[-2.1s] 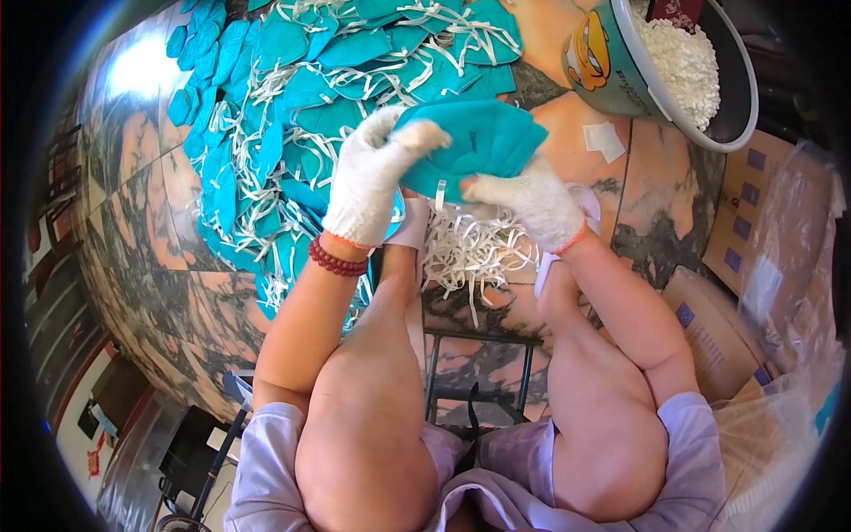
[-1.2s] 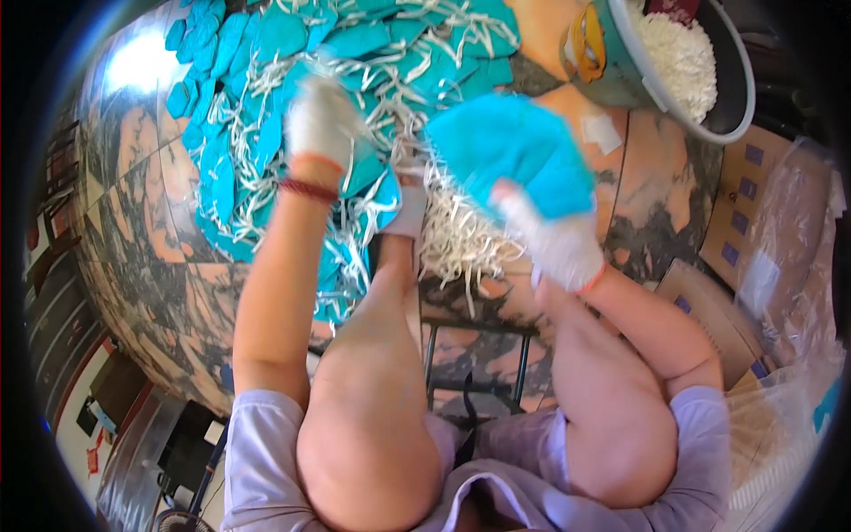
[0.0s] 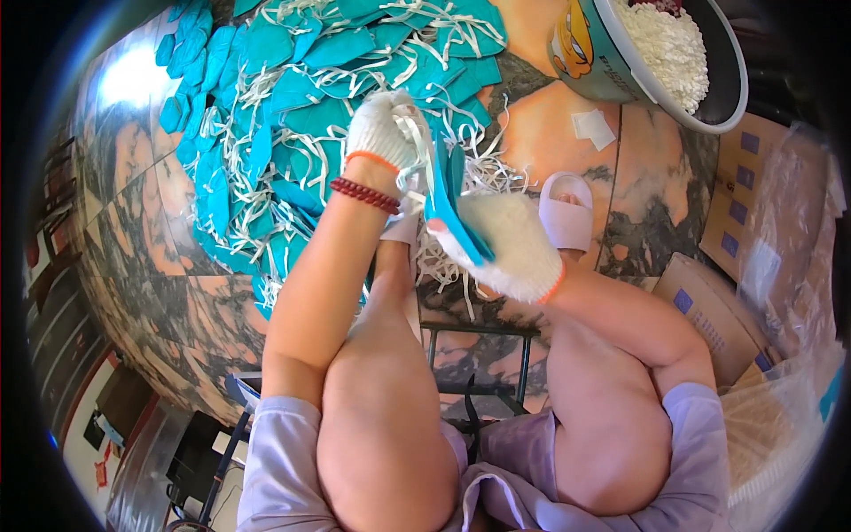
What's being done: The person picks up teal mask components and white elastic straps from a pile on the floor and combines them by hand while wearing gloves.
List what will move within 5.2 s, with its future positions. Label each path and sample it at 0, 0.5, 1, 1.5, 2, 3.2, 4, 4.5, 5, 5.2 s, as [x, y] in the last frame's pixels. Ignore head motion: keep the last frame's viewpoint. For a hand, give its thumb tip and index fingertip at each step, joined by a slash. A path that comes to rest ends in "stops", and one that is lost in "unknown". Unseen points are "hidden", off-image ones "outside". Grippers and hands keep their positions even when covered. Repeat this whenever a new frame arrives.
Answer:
teal folded masks: [448, 193] [531, 126] [449, 171] [479, 146] [163, 127] stops
teal folded masks: hidden hidden hidden hidden hidden [406, 154] [477, 111] [501, 119] [518, 189] [512, 146]
left hand: [400, 94]/[400, 103] [452, 203]/[449, 187] [437, 175]/[452, 180] [433, 293]/[429, 282] [323, 181]/[294, 174] [390, 181]/[401, 168] [439, 147]/[440, 118] [424, 134]/[437, 144] [437, 121]/[430, 117] [420, 124]/[432, 116]
right hand: [435, 234]/[458, 234] [538, 163]/[527, 159] [467, 216]/[460, 201] [511, 157]/[518, 158] [382, 184]/[399, 166] [460, 150]/[457, 134] [520, 104]/[501, 100] [490, 140]/[486, 134] [482, 217]/[488, 171] [500, 168]/[499, 154]

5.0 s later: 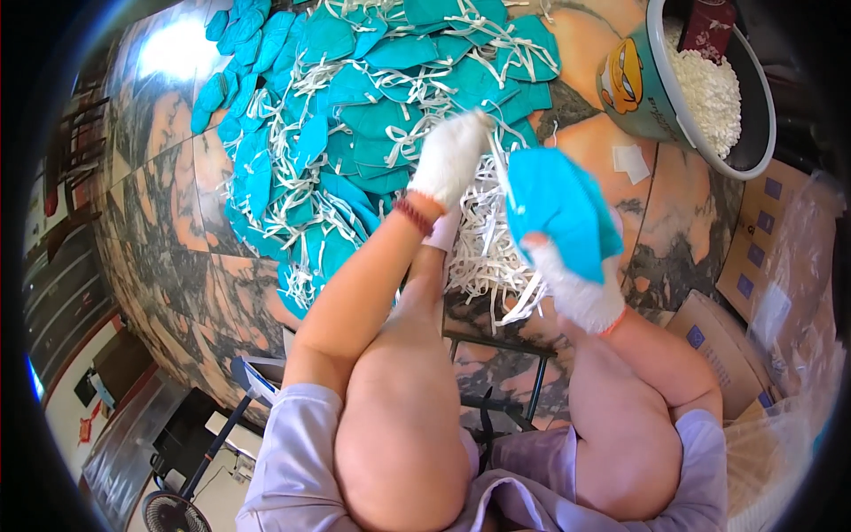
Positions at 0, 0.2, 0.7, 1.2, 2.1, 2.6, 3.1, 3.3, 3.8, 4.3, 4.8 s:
teal folded masks: [561, 213] [561, 171] [557, 165] [573, 170] [565, 179] [543, 159] [491, 203] [462, 300] [551, 166] [236, 29] hidden
left hand: [489, 138]/[483, 133] [477, 139]/[487, 133] [518, 160]/[518, 165] [519, 183]/[530, 215] [537, 238]/[519, 184] [513, 168]/[520, 169] [461, 128]/[464, 138] [395, 128]/[394, 128] [508, 192]/[505, 183] [443, 109]/[437, 82] [451, 140]/[428, 119]
right hand: [529, 234]/[537, 192] [548, 191]/[547, 178] [537, 187]/[534, 179] [570, 191]/[563, 170] [547, 211]/[557, 209] [549, 180]/[544, 175] [490, 257]/[503, 252] [502, 304]/[502, 288] [541, 202]/[535, 192] [521, 93]/[524, 112] [521, 144]/[529, 147]

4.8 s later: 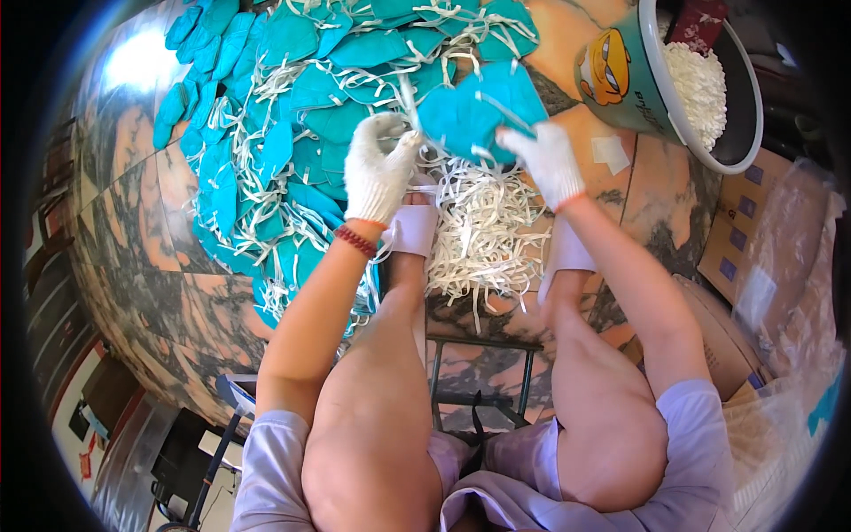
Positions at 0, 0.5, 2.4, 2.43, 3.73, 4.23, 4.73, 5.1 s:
teal folded masks: [481, 113] [532, 180] [586, 136] [589, 136] [561, 162] [541, 160] [584, 127] [486, 149]
left hand: [429, 139]/[402, 117] [511, 173]/[512, 147] [493, 220]/[486, 206] [507, 253]/[493, 233] [508, 157]/[521, 174] [567, 244]/[557, 267] [550, 296]/[549, 293] [527, 184]/[518, 189]
right hand: [502, 140]/[510, 142] [562, 195]/[561, 174] [582, 164]/[561, 160] [590, 154]/[565, 153] [548, 180]/[542, 172] [535, 172]/[530, 186] [578, 137]/[570, 142] [508, 216]/[521, 172]

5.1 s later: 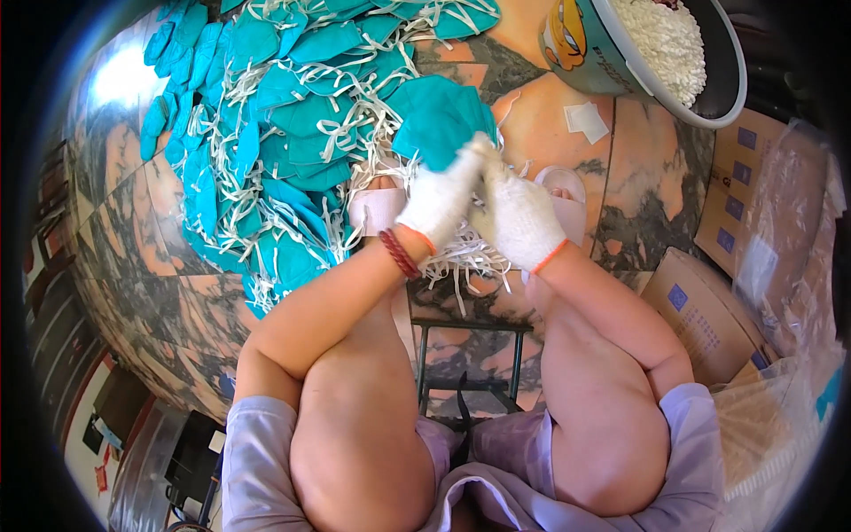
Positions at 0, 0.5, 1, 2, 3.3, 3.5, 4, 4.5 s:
teal folded masks: [452, 124] [509, 104] [470, 143] hidden hidden hidden hidden hidden
teal folded masks: [414, 100] [414, 100] [414, 100] [434, 124] [505, 95] [492, 145] [526, 123] [474, 100]
left hand: [497, 156]/[492, 162] [481, 172]/[491, 191] [420, 171]/[425, 151] [401, 144]/[395, 133] [466, 150]/[475, 171] [410, 84]/[413, 97] [479, 176]/[453, 149] [452, 122]/[458, 123]
right hand: [480, 191]/[491, 144] [518, 121]/[514, 142] [487, 186]/[487, 194] [456, 122]/[449, 72] [505, 106]/[499, 112] [464, 165]/[464, 168] [520, 140]/[523, 144] [520, 138]/[525, 136]

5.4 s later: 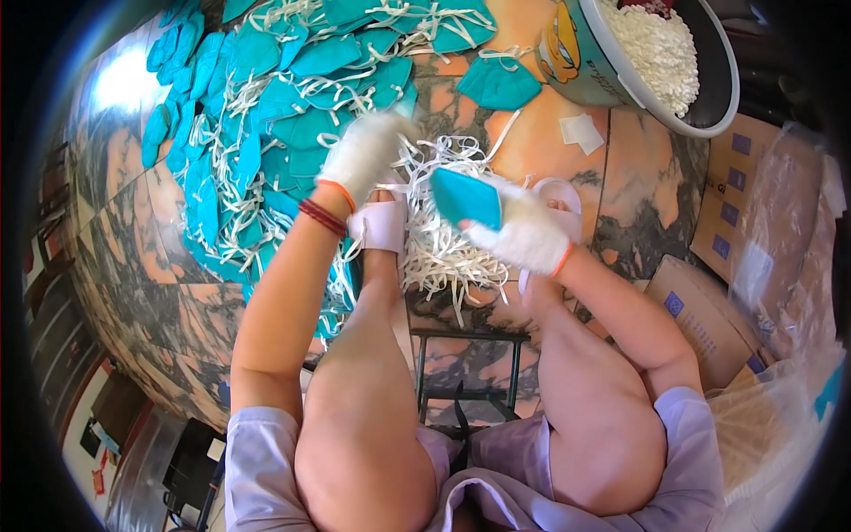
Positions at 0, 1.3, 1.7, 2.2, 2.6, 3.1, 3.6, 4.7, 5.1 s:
teal folded masks: [467, 199] [507, 193] [504, 207] [486, 223] [521, 322] [501, 221] [372, 176] hidden hidden
teal mask with white straps: [499, 82] hidden hidden hidden hidden hidden [443, 160] hidden hidden
pile of teal masks with straps: [286, 136] [286, 136] [286, 136] [286, 136] [286, 136] [286, 136] [286, 136] [319, 123] [337, 159]
left hand: [387, 145]/[385, 136] [507, 206]/[498, 194] [481, 211]/[494, 143] [447, 132]/[446, 159] [427, 189]/[427, 188] [421, 228]/[431, 181] [361, 177]/[361, 169] [315, 43]/[286, 28] [342, 108]/[324, 71]
right hand: [466, 233]/[464, 215] [495, 193]/[513, 160] [506, 201]/[511, 180] [499, 227]/[495, 205] [531, 322]/[540, 291] [536, 221]/[527, 211] [428, 154]/[430, 125] [354, 9]/outside [412, 106]/[404, 67]

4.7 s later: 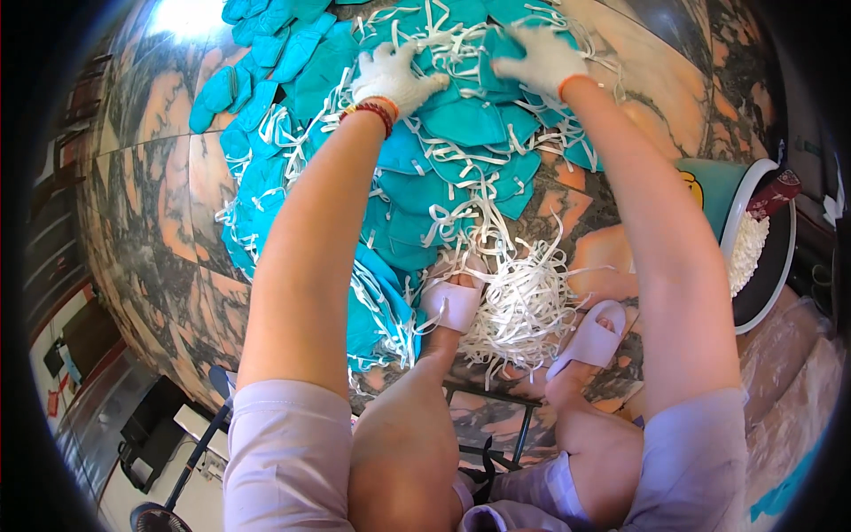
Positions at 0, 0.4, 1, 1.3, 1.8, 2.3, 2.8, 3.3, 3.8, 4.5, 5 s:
pile of teal masks with straps: [406, 160] [412, 203] [417, 216] [410, 210] [410, 210] [412, 227] [382, 218] stops
teal mask with white straps: hidden [429, 28] [429, 28] [417, 37] [392, 103] hidden hidden hidden hidden hidden hidden
teal folded mask: hidden [481, 3] [481, 3] [481, 3] [481, 5] [492, 102] [522, 124] stops
teal masks with white straps: hidden hidden hidden hidden hidden [470, 141] [503, 163] [576, 272] [622, 259] [580, 315] [608, 275]
left hand: [439, 79]/[409, 43] [450, 170]/[443, 120] [473, 102]/[454, 69] [447, 57]/[436, 37] [375, 73]/[358, 63] [449, 160]/[436, 137] [457, 198]/[443, 172] [539, 226]/[537, 213] [587, 302]/[580, 280] [534, 208]/[542, 223] [565, 342]/[563, 284]
right hand: [497, 66]/[507, 27] [521, 199]/[524, 154] [573, 184]/[580, 171] [536, 122]/[534, 107] [489, 30]/[486, 11] [509, 145]/[499, 123] [550, 181]/[556, 170] [628, 285]/[630, 270] [620, 273]/[620, 256] [551, 368]/[553, 349] [594, 304]/[595, 297]

